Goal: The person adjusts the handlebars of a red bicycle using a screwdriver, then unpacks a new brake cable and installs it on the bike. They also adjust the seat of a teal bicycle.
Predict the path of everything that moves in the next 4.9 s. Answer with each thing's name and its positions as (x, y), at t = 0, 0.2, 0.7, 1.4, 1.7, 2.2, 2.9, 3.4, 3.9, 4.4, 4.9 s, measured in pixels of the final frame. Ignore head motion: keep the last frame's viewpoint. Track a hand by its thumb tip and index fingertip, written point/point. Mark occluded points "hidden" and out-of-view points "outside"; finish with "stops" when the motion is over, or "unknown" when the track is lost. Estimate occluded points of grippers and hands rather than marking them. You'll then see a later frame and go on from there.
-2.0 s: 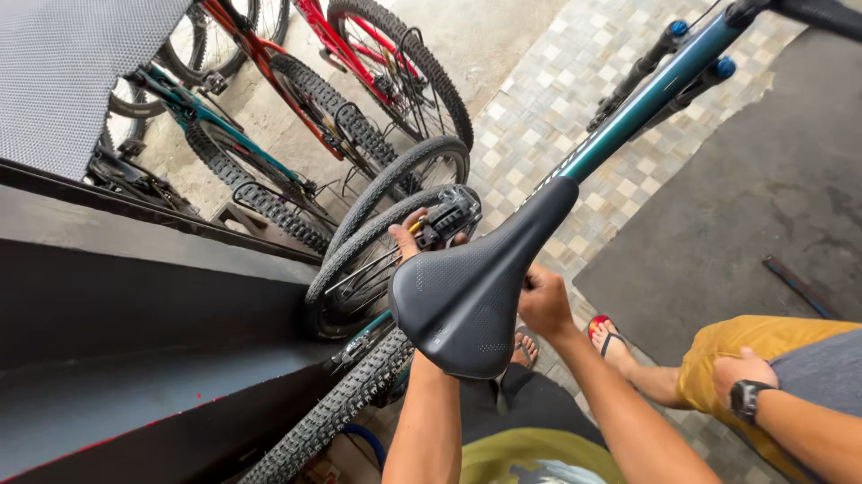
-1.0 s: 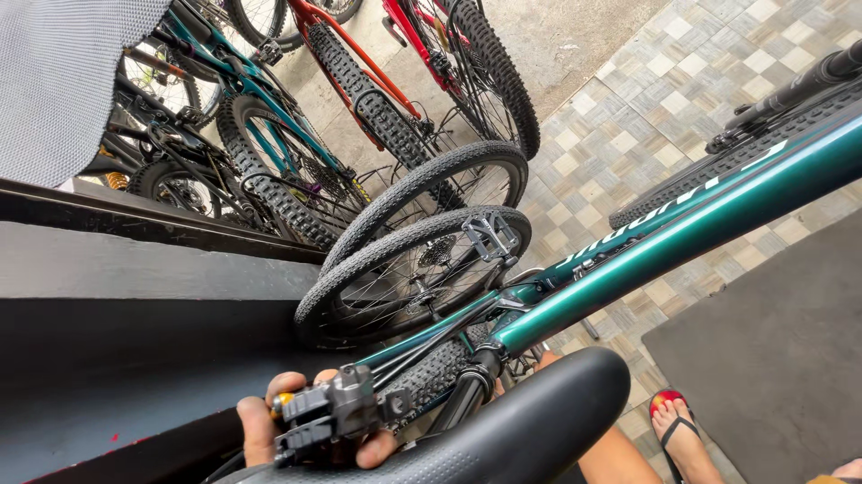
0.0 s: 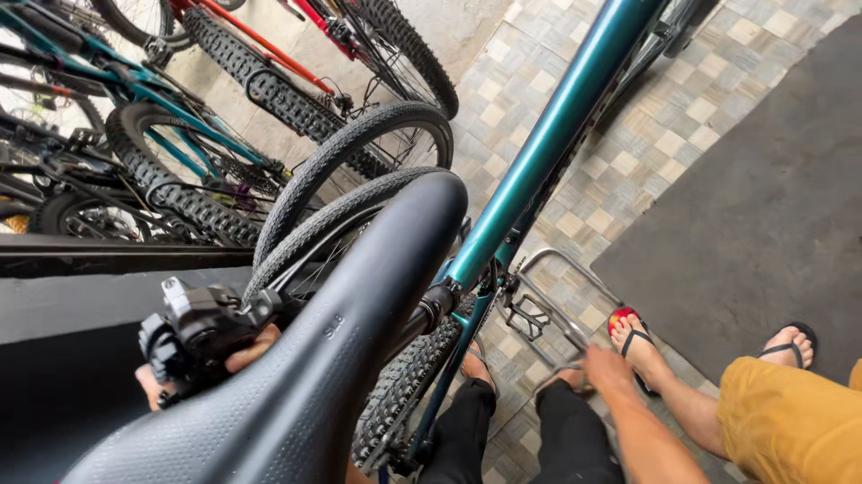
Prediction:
teal mountain bike with black saddle: (498, 215) (498, 215) (498, 215) (498, 215) (395, 188) (396, 231) (414, 290) (425, 202) (433, 176) (449, 133) (476, 103)
black lever units with looped cables: (202, 333) (244, 354) (308, 336) (323, 279) (285, 241) (137, 324) outside (223, 340) (214, 307) (236, 281) (194, 310)
metal tube bike stand: (559, 316) (568, 321) (549, 319) (536, 298) stops
left hand: (203, 390)/(250, 359) (230, 383)/(275, 355) (265, 369)/(314, 343) (273, 320)/(327, 302) (238, 270)/(294, 257) (73, 339)/(118, 308) outside (195, 297)/(244, 340) (191, 269)/(231, 308) (221, 241)/(261, 288) (174, 263)/(199, 307)
right hand: (584, 359)/(594, 354) (602, 376)/(613, 372) (595, 380)/(597, 379) (383, 411)/(382, 389) (277, 369)/(289, 361) (287, 345)/(295, 341) (302, 353)/(318, 355) (307, 274)/(334, 292) (320, 268)/(344, 278) (336, 275)/(332, 275) (399, 243)/(394, 277)

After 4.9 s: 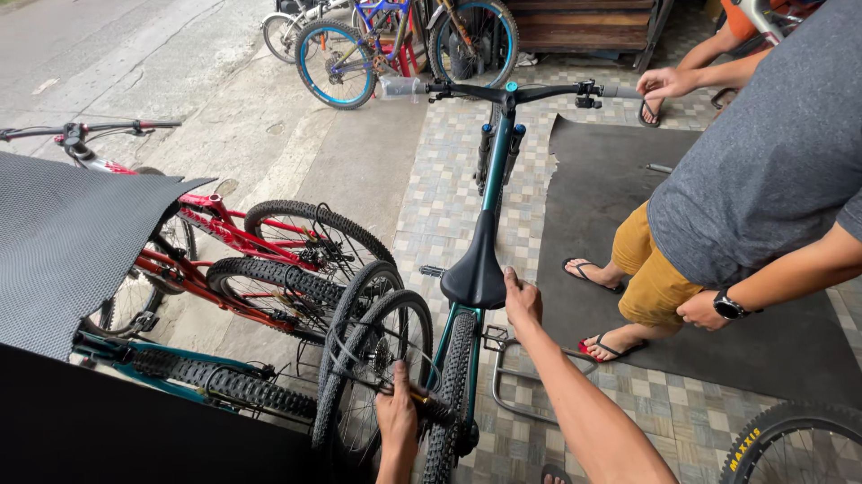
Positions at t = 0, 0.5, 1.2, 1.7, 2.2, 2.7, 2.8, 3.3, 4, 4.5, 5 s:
teal mountain bike with black saddle: (488, 222) (493, 221) (496, 222) (493, 218) (501, 208) (484, 201) (487, 199) (492, 191) (489, 197) stops
black lever units with looped cables: (419, 399) (425, 432) (431, 428) (428, 420) (424, 408) (433, 387) (435, 386) (459, 382) (476, 380) stops
left hand: (397, 370)/(418, 399) (400, 394)/(422, 425) (405, 389)/(424, 417) (403, 380)/(422, 408) (397, 371)/(416, 395) (411, 348)/(426, 370) (413, 347)/(428, 369) (433, 344)/(451, 370) (446, 344)/(465, 365) stops
right hand: (507, 270)/(507, 301) (515, 266)/(514, 298) (520, 272)/(520, 300) (518, 267)/(517, 295) (522, 257)/(520, 283) (518, 250)/(515, 277) (521, 249)/(516, 276) (515, 237)/(515, 265) (495, 237)/(502, 266) (488, 236)/(493, 267) (478, 239)/(483, 272)

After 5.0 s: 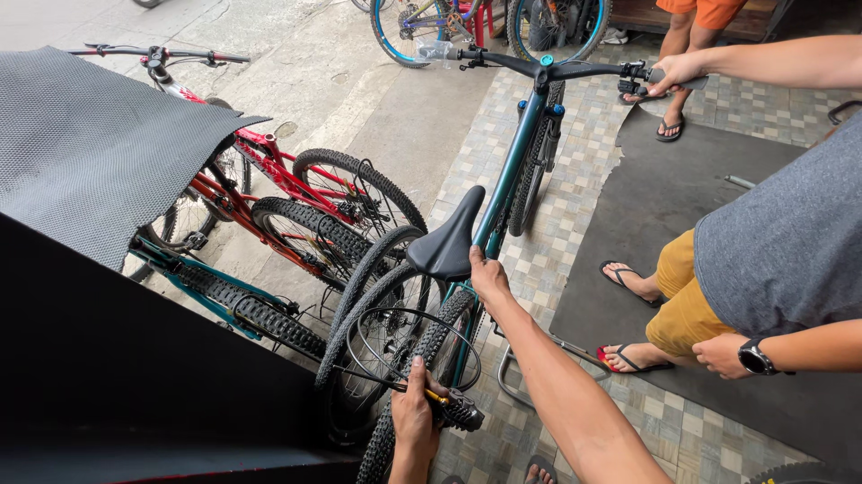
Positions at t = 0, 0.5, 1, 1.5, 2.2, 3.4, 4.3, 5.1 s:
right hand: (474, 245)/(476, 280) (473, 249)/(475, 283) (483, 247)/(484, 280) (480, 244)/(481, 278) (472, 240)/(474, 274) (466, 237)/(469, 267) (459, 239)/(462, 269) (463, 232)/(462, 259)

